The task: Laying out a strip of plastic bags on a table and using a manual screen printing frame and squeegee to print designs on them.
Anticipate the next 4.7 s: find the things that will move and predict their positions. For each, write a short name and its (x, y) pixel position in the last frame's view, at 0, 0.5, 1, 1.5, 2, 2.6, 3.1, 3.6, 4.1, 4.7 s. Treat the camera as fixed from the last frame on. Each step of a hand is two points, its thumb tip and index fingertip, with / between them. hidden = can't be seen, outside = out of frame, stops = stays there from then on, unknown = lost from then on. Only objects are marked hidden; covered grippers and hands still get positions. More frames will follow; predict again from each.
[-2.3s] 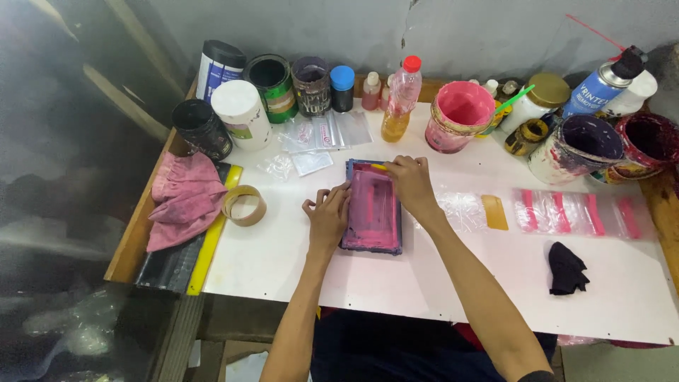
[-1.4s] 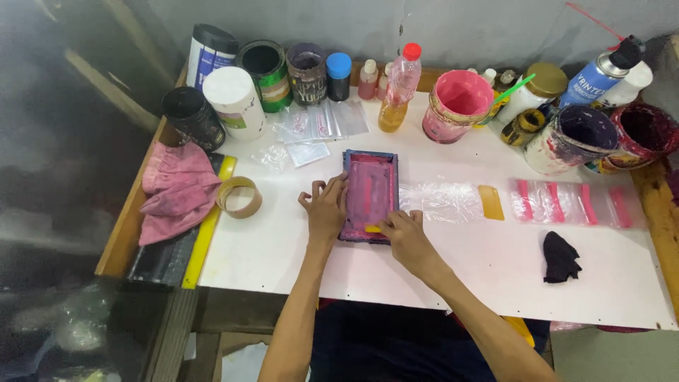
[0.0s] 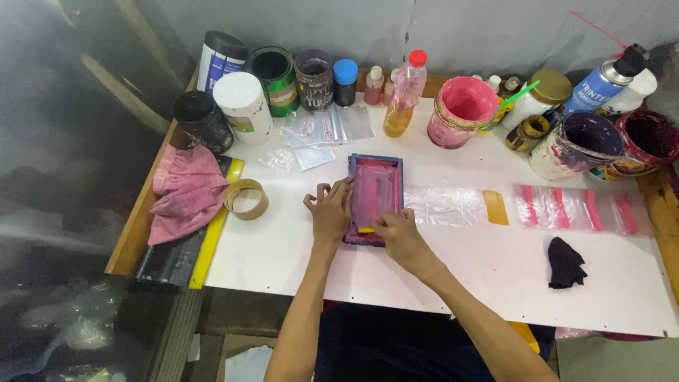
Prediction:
blue screen printing frame with pink ink: (375, 201) (375, 202) (376, 202) (377, 201) (378, 201) (377, 201) (376, 198) (421, 201) (443, 209) (418, 199)
small yellow squeegee: (369, 228) (382, 172) (377, 164) (381, 162) (381, 162) (381, 162) (381, 162) (422, 159) (448, 169) (419, 160)
left hand: (350, 190)/(353, 189) (350, 191)/(353, 189) (352, 190)/(353, 188) (353, 192)/(349, 186) (356, 194)/(348, 188) (358, 192)/(354, 195) (353, 189)/(349, 191) (394, 196)/(390, 193) (386, 198)/(390, 192) (361, 204)/(362, 190)
right hand: (384, 233)/(373, 232) (388, 178)/(380, 171) (380, 166)/(374, 156) (413, 180)/(409, 166) (409, 212)/(404, 197) (408, 213)/(403, 200) (405, 210)/(402, 197) (440, 209)/(447, 199) (468, 218)/(472, 210) (441, 204)/(443, 197)

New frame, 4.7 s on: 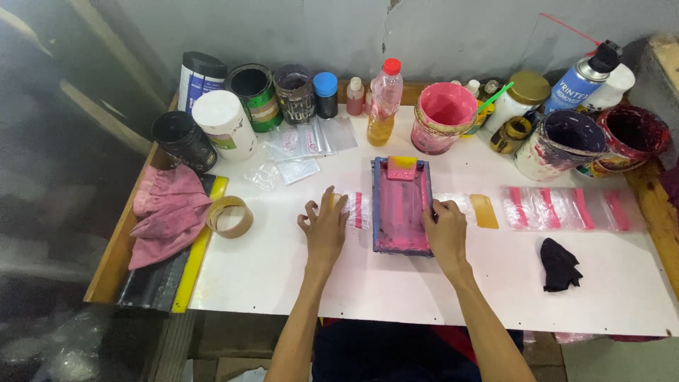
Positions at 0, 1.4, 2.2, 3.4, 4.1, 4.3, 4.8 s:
left hand: (344, 215)/(345, 201) (342, 211)/(346, 195) (344, 210)/(345, 194) (343, 210)/(344, 195) (342, 211)/(342, 194) (337, 212)/(338, 191) (371, 214)/(371, 193)
right hand: (426, 210)/(428, 203) (416, 213)/(423, 204) (417, 213)/(420, 204) (416, 214)/(421, 204) (416, 213)/(421, 204) (416, 213)/(420, 204) (401, 174)/(396, 156)

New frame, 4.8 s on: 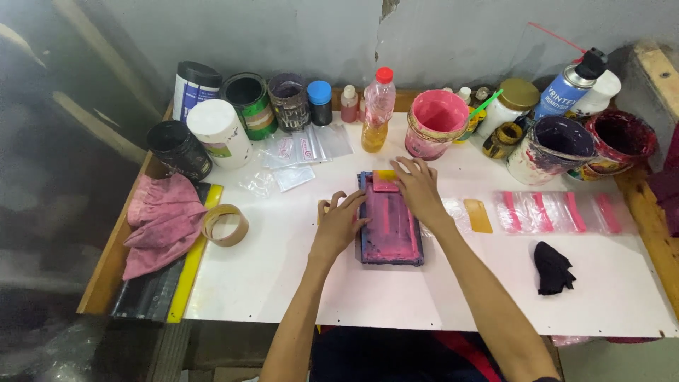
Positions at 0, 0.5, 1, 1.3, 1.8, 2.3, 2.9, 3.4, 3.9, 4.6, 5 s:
small yellow squeegee: (386, 180) (386, 189) (386, 192) (386, 192) (387, 187) (386, 221) (391, 203) (384, 187) (385, 235) (394, 216) (382, 181)
right hand: (396, 179)/(390, 162) (392, 188)/(383, 184) (391, 189)/(385, 191) (394, 190)/(386, 192) (396, 184)/(389, 187) (392, 219)/(386, 219) (399, 203)/(393, 206) (391, 185)/(387, 188) (397, 237)/(388, 238) (401, 219)/(395, 219) (391, 182)/(384, 181)

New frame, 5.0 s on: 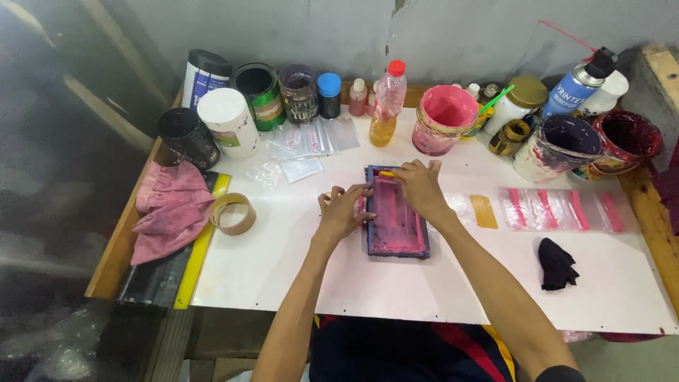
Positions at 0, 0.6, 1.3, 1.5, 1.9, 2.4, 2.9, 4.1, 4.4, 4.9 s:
small yellow squeegee: (389, 176) (389, 217) (397, 175) (397, 179) (399, 215) (405, 207) (391, 183) (393, 175) stops
left hand: (373, 217)/(372, 195) (358, 204)/(369, 199) (372, 212)/(371, 197) (372, 212)/(370, 197) (373, 212)/(371, 196) (371, 212)/(371, 198) (372, 212)/(371, 196) (375, 212)/(370, 201) (345, 208)/(354, 190) (338, 216)/(354, 208)
right hand: (398, 177)/(391, 176) (397, 214)/(390, 216) (404, 177)/(397, 175) (404, 177)/(397, 181) (411, 217)/(402, 219) (409, 209)/(404, 207) (400, 180)/(392, 182) (397, 174)/(390, 167) (399, 172)/(398, 165) (418, 214)/(424, 210)

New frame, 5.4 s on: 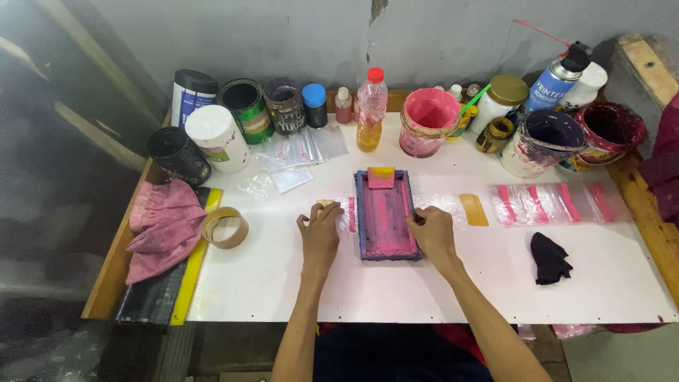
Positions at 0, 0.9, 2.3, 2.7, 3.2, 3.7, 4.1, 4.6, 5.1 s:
blue screen printing frame with pink ink: (387, 214) (443, 214) (419, 214) stops
small yellow squeegee: (381, 177) (436, 174) (410, 177) (412, 177) (412, 176) (412, 178) (412, 178) (408, 184) (411, 188)
left hand: (327, 224)/(343, 213) (328, 221)/(341, 213) (396, 222)/(391, 202) (396, 224)/(390, 198) (397, 228)/(395, 215) (395, 225)/(393, 211) (394, 233)/(393, 204) (395, 233)/(391, 208) (393, 233)/(390, 209)
right hand: (409, 220)/(415, 214) (468, 219)/(469, 214) (442, 219)/(446, 212) (443, 220)/(447, 213) (444, 220)/(447, 212) (443, 221)/(447, 212) (425, 180)/(418, 170) (415, 182)/(409, 178) (415, 186)/(412, 191)

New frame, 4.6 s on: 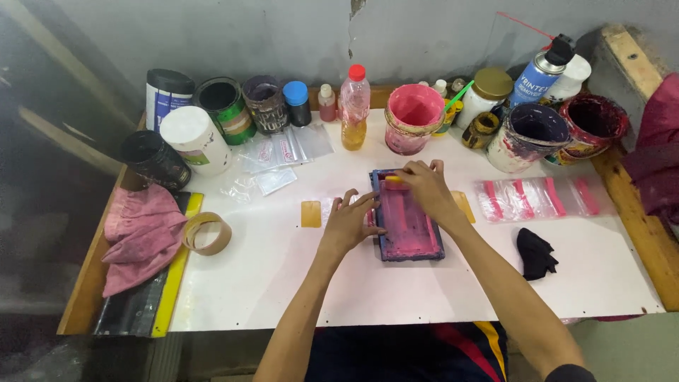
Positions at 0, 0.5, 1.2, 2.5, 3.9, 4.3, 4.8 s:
small yellow squeegee: (396, 181) (399, 186) (397, 195) (402, 202) (403, 231) (410, 211) (405, 202)
right hand: (402, 180)/(397, 175) (403, 183)/(401, 188) (401, 193)/(401, 199) (407, 201)/(404, 204) (416, 231)/(405, 232) (422, 214)/(412, 214) (412, 201)/(406, 203)

